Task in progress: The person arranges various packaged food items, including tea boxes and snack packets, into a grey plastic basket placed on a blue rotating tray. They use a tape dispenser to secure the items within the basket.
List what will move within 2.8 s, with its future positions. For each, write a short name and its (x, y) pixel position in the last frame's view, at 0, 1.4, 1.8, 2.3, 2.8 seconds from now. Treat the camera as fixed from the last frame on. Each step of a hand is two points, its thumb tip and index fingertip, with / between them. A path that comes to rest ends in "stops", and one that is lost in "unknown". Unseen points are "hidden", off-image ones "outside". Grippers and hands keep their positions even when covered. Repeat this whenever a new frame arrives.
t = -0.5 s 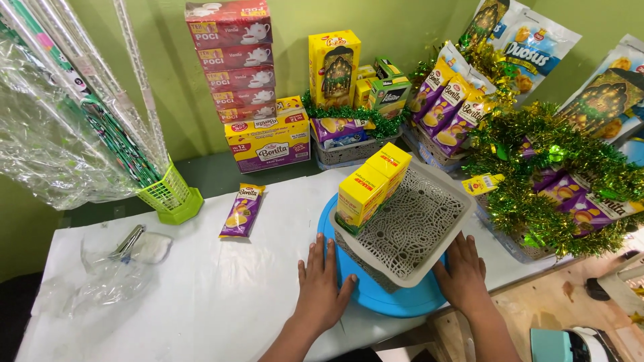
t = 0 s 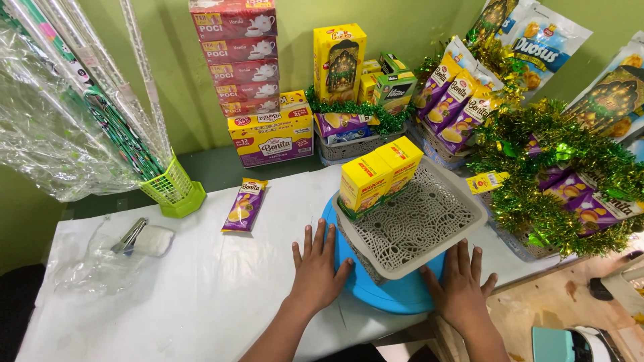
purple and yellow Bonita snack packet: (245, 206) (257, 196) (264, 203) (283, 204) (292, 215)
blue rotating tray: (387, 266) (374, 247) (374, 247) (376, 254) (379, 257)
left hand: (349, 258)/(332, 225) (256, 213)/(243, 193) (276, 200)/(266, 194) (273, 190)/(287, 186) (282, 193)/(299, 195)
right hand: (425, 268)/(454, 240) (367, 352)/(364, 324) (368, 350)/(364, 324) (380, 344)/(376, 320) (414, 323)/(410, 303)

